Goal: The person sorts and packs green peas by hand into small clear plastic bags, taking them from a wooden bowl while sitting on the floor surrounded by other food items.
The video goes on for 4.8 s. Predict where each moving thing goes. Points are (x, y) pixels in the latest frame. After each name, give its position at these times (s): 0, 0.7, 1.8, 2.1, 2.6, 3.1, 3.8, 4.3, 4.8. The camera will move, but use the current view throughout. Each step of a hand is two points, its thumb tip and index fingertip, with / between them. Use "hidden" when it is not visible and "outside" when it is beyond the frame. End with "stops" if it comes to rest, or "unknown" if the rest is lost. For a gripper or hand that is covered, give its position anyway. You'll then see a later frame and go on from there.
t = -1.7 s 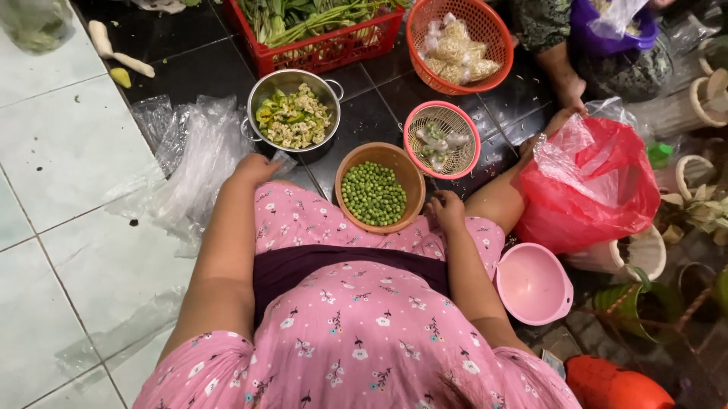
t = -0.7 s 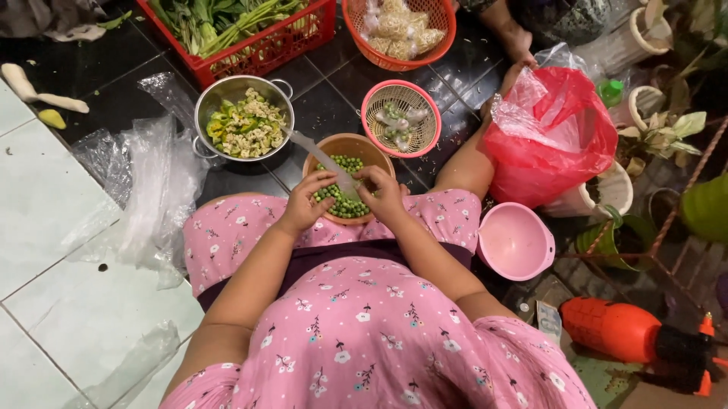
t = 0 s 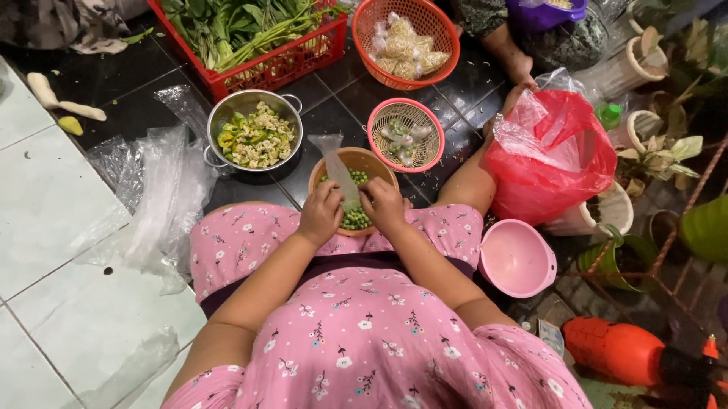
small clear plastic bag: (338, 173) (359, 186) (334, 183) (332, 186) (332, 180) (356, 158) (366, 169) (365, 168) (352, 153)
handful of green peas: hidden hidden hidden hidden (365, 188) (395, 141) (382, 151) (387, 142) hidden
left hand: (340, 202)/(342, 199) (336, 204)/(354, 193) (315, 198)/(330, 182) (312, 200)/(327, 186) (315, 184)/(327, 167) (341, 174)/(357, 150) (364, 178)/(368, 157) (359, 180)/(363, 160) (343, 167)/(346, 144)
right hand: (360, 192)/(357, 189) (393, 189)/(383, 177) (332, 214)/(342, 204) (337, 205)/(340, 200) (355, 169)/(348, 172) (412, 118)/(401, 122) (408, 129)/(396, 129) (399, 136)/(390, 136) (403, 135)/(389, 142)

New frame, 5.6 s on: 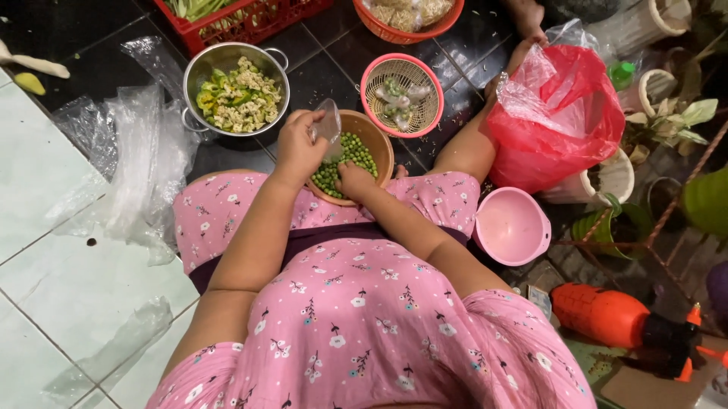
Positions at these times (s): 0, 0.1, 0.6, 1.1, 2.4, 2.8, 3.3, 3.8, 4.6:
small clear plastic bag: (328, 130) (329, 132) (330, 132) (355, 143) (352, 143) (355, 143) (364, 173) (382, 154) (343, 180)
left hand: (318, 140)/(324, 115) (319, 142)/(325, 117) (323, 143)/(328, 117) (350, 153)/(357, 129) (348, 131)/(339, 100) (357, 170)/(345, 119) (370, 199)/(367, 197) (348, 200)/(348, 199) (332, 191)/(328, 189)
right hand: (336, 181)/(343, 172) (336, 180)/(342, 173) (376, 139)/(369, 139) (395, 99)/(384, 108) (355, 125)/(347, 125) (347, 129)/(339, 128) (371, 126)/(360, 141) (357, 191)/(327, 175) (375, 171)/(383, 164)

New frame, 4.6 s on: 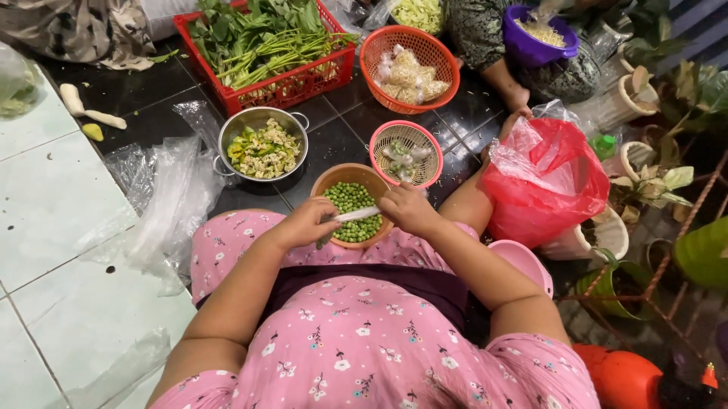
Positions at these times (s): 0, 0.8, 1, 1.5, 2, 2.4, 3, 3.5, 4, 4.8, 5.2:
small clear plastic bag: (347, 218) (334, 195) (346, 209) (358, 235) (355, 223) (356, 218) (358, 215) (352, 214) (350, 213) hidden hidden
left hand: (337, 228)/(333, 226) (336, 180)/(335, 181) (348, 197)/(349, 199) (349, 214)/(357, 227) (370, 242)/(353, 233) (366, 252)/(354, 231) (367, 250)/(364, 212) (363, 244)/(361, 210) (358, 238)/(356, 205) (232, 176)/(220, 174) (147, 233)/(147, 238)
right hand: (376, 211)/(384, 205) (332, 203)/(335, 210) (347, 206)/(353, 211) (364, 227)/(368, 220) (352, 211)/(356, 208) (356, 216)/(358, 212) (366, 204)/(360, 198) (347, 217)/(347, 197) (343, 218)/(347, 195) (369, 207)/(373, 193) (371, 209)/(370, 202)

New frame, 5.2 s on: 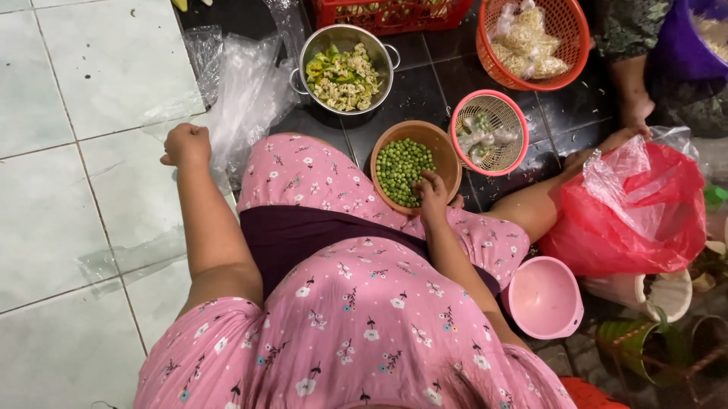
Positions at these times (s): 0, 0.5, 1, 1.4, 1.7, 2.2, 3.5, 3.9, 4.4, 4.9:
small clear plastic bag: (182, 117) (213, 96) (372, 105) (422, 137) (431, 160) (389, 173) (404, 168) (401, 162) (397, 148) (395, 152)
left hand: (203, 129)/(202, 133) (201, 90)/(204, 93) (403, 177)/(389, 176) (402, 202)/(403, 181) (389, 188)/(391, 183) (389, 191)/(389, 187) (385, 191)/(390, 182) (382, 173)/(393, 170) (384, 161)/(385, 148) (382, 164)/(388, 150)
right hand: (424, 178)/(426, 170) (422, 178)/(420, 168) (394, 181)/(404, 152) (409, 189)/(414, 187) (399, 192)/(404, 192) (410, 190)/(412, 179) (399, 191)/(410, 178) (420, 174)/(427, 151) (385, 158)/(396, 143) (382, 176)/(388, 168)

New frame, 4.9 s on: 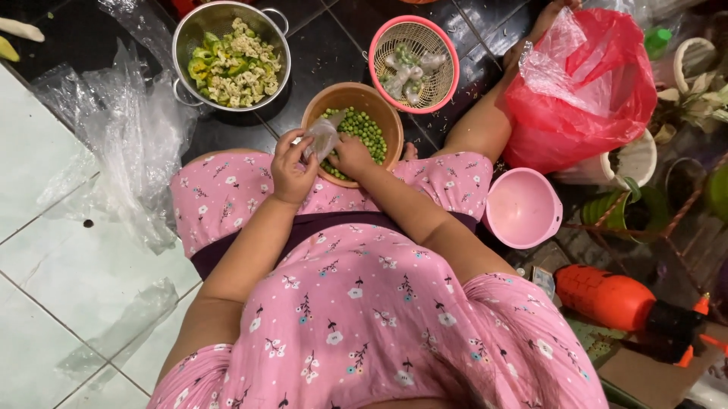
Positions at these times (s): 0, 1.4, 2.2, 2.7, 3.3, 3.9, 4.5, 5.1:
small clear plastic bag: (322, 137) (352, 145) (337, 133) (340, 135) (345, 136) (344, 142) (339, 137) (341, 145)
left hand: (314, 154)/(313, 139) (351, 154)/(348, 140) (333, 146)/(329, 126) (337, 147)/(332, 126) (338, 150)/(336, 128) (338, 153)/(336, 128) (332, 147)/(333, 123) (337, 131)/(338, 127)
right hand: (328, 156)/(331, 144) (378, 127)/(361, 138) (334, 163)/(351, 145) (350, 156)/(349, 144) (377, 105)/(373, 102) (367, 111)/(358, 113) (344, 136)/(346, 128) (352, 128)/(347, 106)

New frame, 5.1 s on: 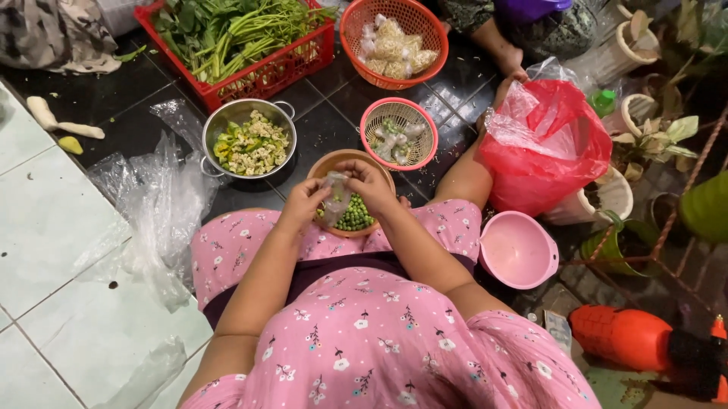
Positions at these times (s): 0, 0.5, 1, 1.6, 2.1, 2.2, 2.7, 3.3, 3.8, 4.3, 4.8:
small clear plastic bag: (334, 198) (327, 202) (330, 198) (327, 208) (329, 196) (336, 203) (333, 191) (353, 183) (343, 212) (351, 220) (325, 205)
left hand: (331, 187)/(332, 184) (319, 190)/(315, 188) (313, 188)/(311, 178) (345, 225)/(332, 183) (340, 208)/(339, 200) (344, 222)/(346, 202) (350, 214)/(351, 225) (341, 214)/(342, 223) (329, 228)/(331, 223) (356, 216)/(353, 212) (325, 192)/(322, 192)
right hand: (342, 182)/(337, 165) (333, 194)/(334, 183) (349, 179)/(349, 171) (324, 200)/(325, 196) (343, 215)/(342, 158) (336, 201)/(330, 181) (341, 220)/(340, 153) (363, 180)/(388, 149) (367, 211)/(361, 200) (363, 184)/(351, 178) (325, 215)/(324, 212)

